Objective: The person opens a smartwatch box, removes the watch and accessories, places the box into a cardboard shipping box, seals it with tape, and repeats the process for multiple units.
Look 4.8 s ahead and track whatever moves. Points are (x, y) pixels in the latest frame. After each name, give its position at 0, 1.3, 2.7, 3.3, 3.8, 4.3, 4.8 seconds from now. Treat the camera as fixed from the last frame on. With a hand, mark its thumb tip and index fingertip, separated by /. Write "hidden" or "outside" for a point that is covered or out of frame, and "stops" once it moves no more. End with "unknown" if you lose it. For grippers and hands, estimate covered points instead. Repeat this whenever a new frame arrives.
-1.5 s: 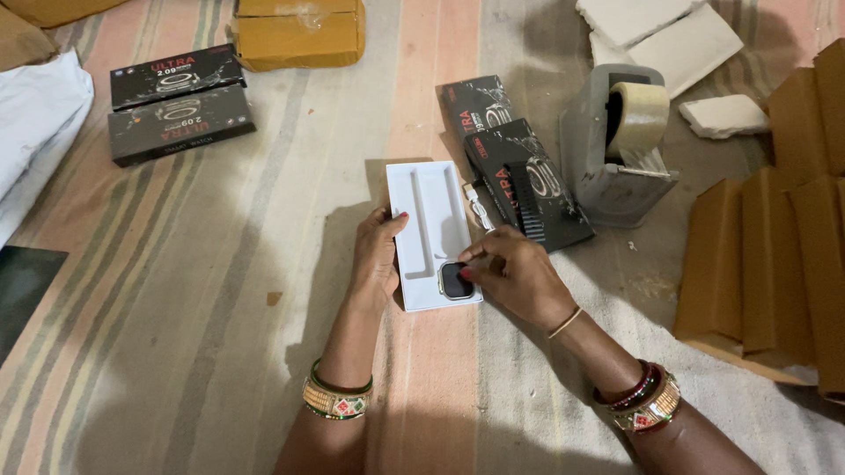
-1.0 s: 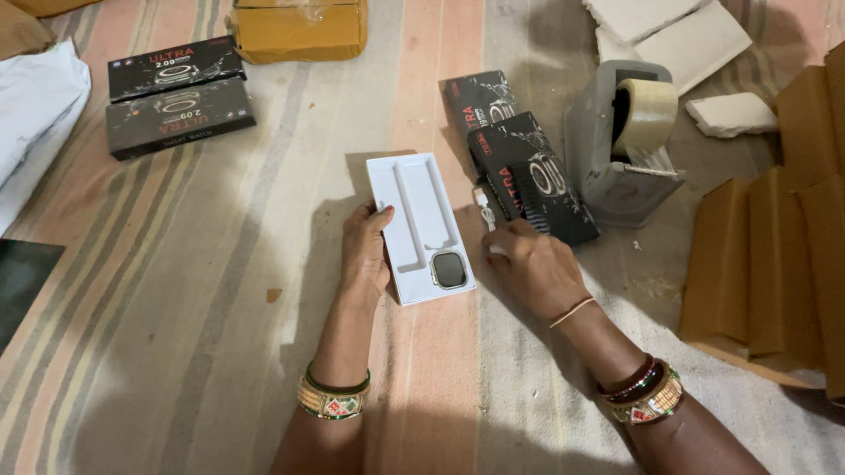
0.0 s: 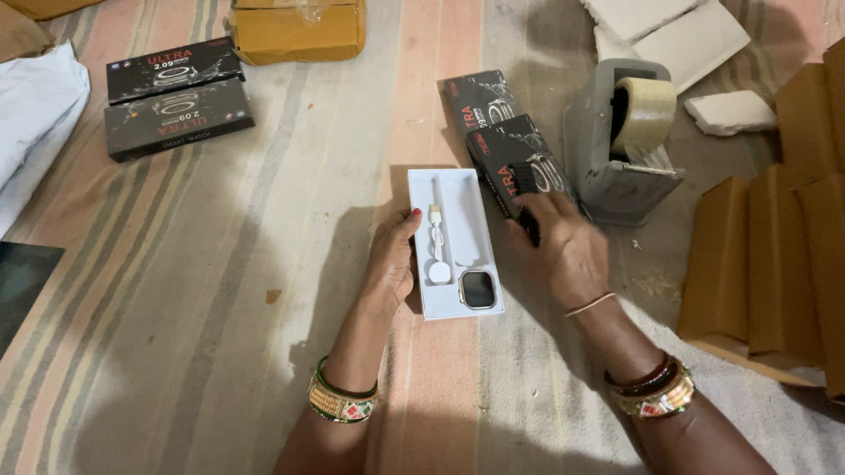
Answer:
white smartwatch box tray: (456, 243) (454, 239) (444, 233) (415, 247) hidden hidden hidden
black ULTRA smartwatch box (lid): (526, 174) (526, 174) (524, 162) (443, 229) (444, 235) (446, 198) (455, 189)
smartwatch body: (478, 289) (480, 285) (477, 270) hidden hidden hidden hidden
white charging cable: (437, 244) (436, 243) (415, 228) hidden hidden hidden hidden
black ribbed watch strap: (528, 198) (465, 220) hidden hidden hidden hidden hidden
black watch strap with buckle: hidden (527, 206) (445, 212) hidden hidden hidden hidden
left hand: (416, 212)/(427, 211) (413, 208)/(424, 209) (401, 212)/(411, 208) (400, 209)/(411, 208) (426, 214)/(420, 201) (391, 180)/(368, 172) (281, 111)/(265, 103)
right hand: (510, 227)/(520, 205) (509, 234)/(535, 200) (520, 219)/(549, 179) (442, 304)/(467, 222) (436, 332)/(453, 238) (495, 219)/(488, 213) (499, 219)/(492, 209)

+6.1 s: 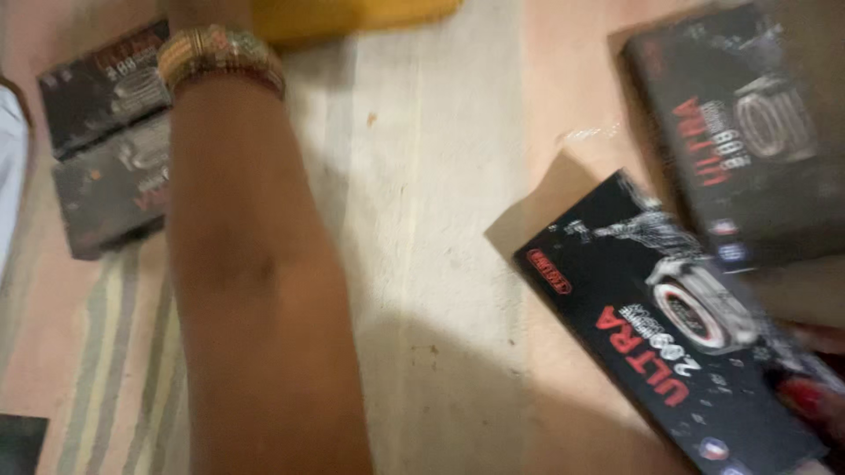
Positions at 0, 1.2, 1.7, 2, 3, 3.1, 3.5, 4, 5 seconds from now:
black ULTRA smartwatch box (lid): (680, 336) outside outside outside outside outside outside outside outside
brown cardboard shipping box: hidden outside (548, 451) (540, 449) (512, 457) (513, 453) (523, 473) outside (463, 463)
left hand: (223, 10)/(226, 19) outside/(721, 444) (721, 452)/(712, 425) outside/(696, 375) outside/(635, 360) outside/(635, 366) outside/(637, 362) outside/(621, 376) (630, 449)/(619, 397)
right hand: (722, 376)/(708, 343) outside unknown

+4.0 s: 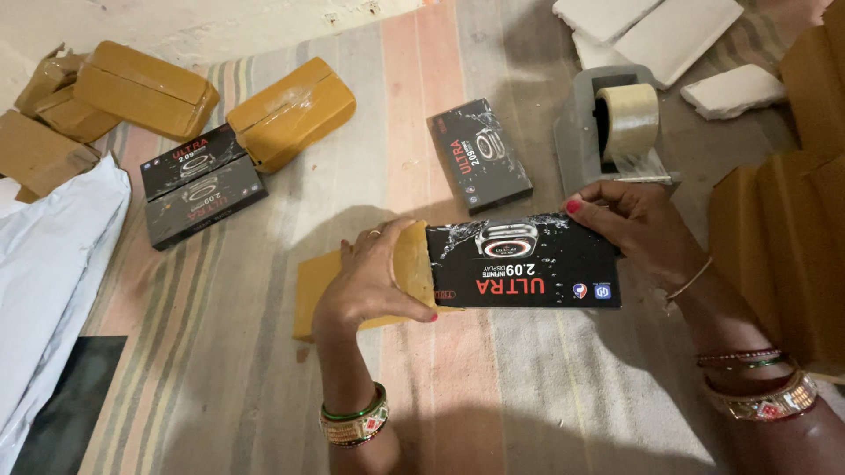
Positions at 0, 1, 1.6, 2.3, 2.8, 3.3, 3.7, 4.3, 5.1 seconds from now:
black ULTRA smartwatch box (lid): (523, 263) (535, 275) (497, 286) (475, 223) (496, 240) (494, 248) (503, 251) hidden hidden
brown cardboard shipping box: (368, 284) (358, 299) (361, 299) (377, 282) (493, 283) (488, 292) (490, 290) (478, 292) (464, 304)
left hand: (427, 324)/(406, 220) (435, 272)/(436, 256) (444, 245)/(439, 249) (414, 199)/(409, 205) (420, 218)/(418, 229) (422, 221)/(419, 215) (421, 227)/(428, 217) (446, 246)/(427, 197) (447, 249)/(445, 249)
right hand: (578, 208)/(568, 214) (584, 210)/(577, 221) (528, 237)/(525, 242) (484, 278)/(507, 230) (554, 261)/(564, 235) (565, 238)/(552, 198) (573, 238)/(565, 186) (534, 264)/(524, 229) (498, 286)/(502, 246)

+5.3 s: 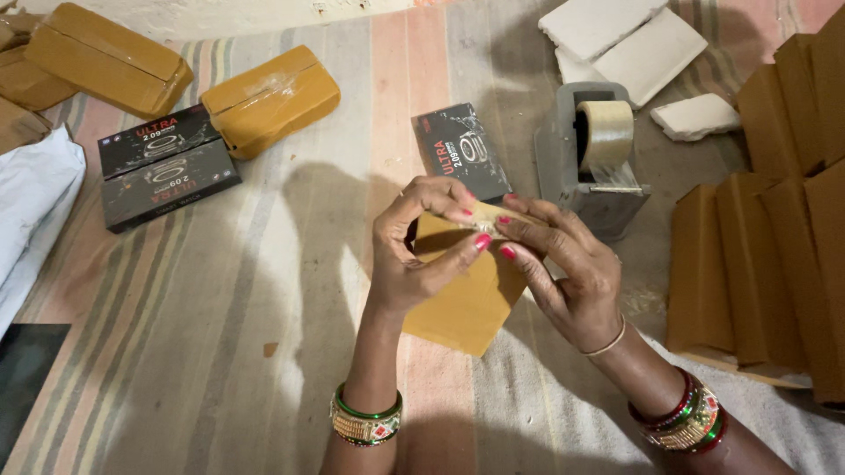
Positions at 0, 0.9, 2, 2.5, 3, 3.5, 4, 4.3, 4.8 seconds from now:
brown cardboard shipping box: (465, 277) (425, 216) (415, 225) (417, 223) (418, 221) (408, 222) (418, 226) (416, 223) (420, 229)
piece of clear tape: hidden hidden (614, 190) (617, 218) (553, 230) (420, 184) (427, 186) stops
left hand: (479, 237)/(462, 221) (432, 208)/(405, 201) (423, 206)/(396, 198) (425, 202)/(396, 194) (425, 212)/(397, 194) (421, 233)/(402, 204) (424, 215)/(401, 210) (400, 197)/(375, 197) (399, 196)/(401, 185)
right hand: (506, 250)/(509, 220) (616, 179)/(631, 176) (619, 205)/(620, 211) (613, 221)/(615, 226) (557, 246)/(553, 239) (435, 215)/(424, 200) (439, 201)/(513, 131) (481, 177)/(511, 163) (425, 218)/(412, 191)

